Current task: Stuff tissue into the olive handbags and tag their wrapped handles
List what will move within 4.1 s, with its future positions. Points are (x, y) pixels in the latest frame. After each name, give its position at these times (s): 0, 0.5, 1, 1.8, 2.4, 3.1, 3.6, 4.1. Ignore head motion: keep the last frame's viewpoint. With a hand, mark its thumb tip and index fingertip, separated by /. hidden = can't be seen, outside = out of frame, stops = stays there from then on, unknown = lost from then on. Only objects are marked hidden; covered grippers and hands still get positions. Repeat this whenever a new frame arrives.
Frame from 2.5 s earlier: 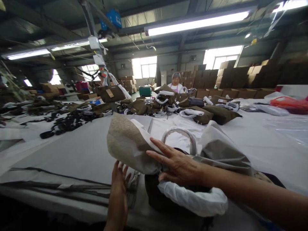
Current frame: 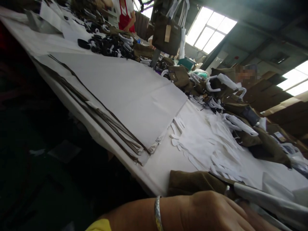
olive handbag with white-wrapped handles: hidden (218, 188) outside outside outside outside outside hidden
sheet of stuffing tissue paper: hidden hidden hidden outside outside (251, 219) hidden hidden

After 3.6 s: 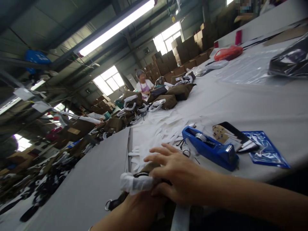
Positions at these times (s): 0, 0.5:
right hand: (156, 191)/(152, 180) (159, 149)/(157, 134)

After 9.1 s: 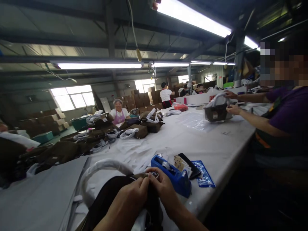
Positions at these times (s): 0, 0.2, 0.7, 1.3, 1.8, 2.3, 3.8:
olive handbag with white-wrapped handles: (120, 202) (120, 201) (127, 209) outside outside outside outside
left hand: (141, 186)/(147, 186) (140, 184)/(145, 189) (128, 191)/(136, 197) outside outside outside (105, 202)/(101, 192)
right hand: (149, 173)/(147, 172) (150, 174)/(148, 174) (150, 169)/(147, 175) (150, 166)/(150, 165) (140, 204)/(142, 185) (136, 198)/(138, 186) (124, 191)/(122, 178)

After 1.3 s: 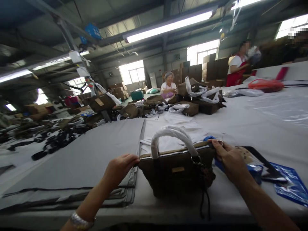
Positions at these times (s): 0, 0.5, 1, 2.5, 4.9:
olive handbag with white-wrapped handles: (177, 172) (176, 174) (177, 176) (184, 177) (168, 170)
left hand: (137, 160)/(138, 162) (141, 162)/(136, 152) (144, 159)/(139, 149) (178, 148)/(172, 141) (161, 140)/(149, 131)
right hand: (213, 141)/(209, 140) (201, 165)/(202, 153) (197, 159)/(198, 151) (187, 149)/(184, 139) (203, 145)/(199, 149)

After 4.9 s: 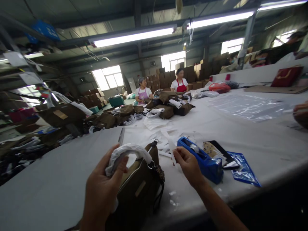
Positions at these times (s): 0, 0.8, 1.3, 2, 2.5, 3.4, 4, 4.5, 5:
olive handbag with white-wrapped handles: (136, 191) (131, 199) (136, 196) (127, 207) (122, 211) (119, 219) outside stops
white paper tag strip: (170, 144) (157, 157) (159, 163) (146, 192) (141, 177) (144, 202) (125, 175) (117, 170) (115, 166)
left hand: (126, 156)/(115, 147) (131, 166)/(116, 147) (136, 170)/(123, 154) (140, 176)/(125, 151) (132, 165)/(119, 145) (95, 165)/(105, 149) (114, 159)/(118, 153) (113, 167)/(116, 161) (112, 169)/(107, 147)
right hand: (174, 151)/(172, 154) (173, 152)/(173, 152) (148, 168)/(146, 166) (147, 199)/(145, 203) (145, 185)/(143, 193) (129, 175)/(125, 192) (141, 194)/(127, 175) (116, 175)/(132, 186) (118, 172)/(123, 173)

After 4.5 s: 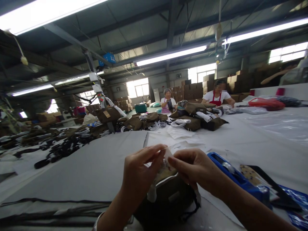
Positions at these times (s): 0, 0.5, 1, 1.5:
olive handbag with white-wrapped handles: (166, 199) (166, 199) (166, 199) (173, 182)
white paper tag strip: (167, 156) (167, 153) (161, 156) (185, 163)
left hand: (163, 154)/(166, 149) (167, 153)/(162, 138) (151, 141)/(146, 132) (160, 156)/(161, 149)
right hand: (167, 159)/(176, 173) (167, 158)/(169, 160) (172, 172)/(166, 171) (214, 175)/(210, 172)

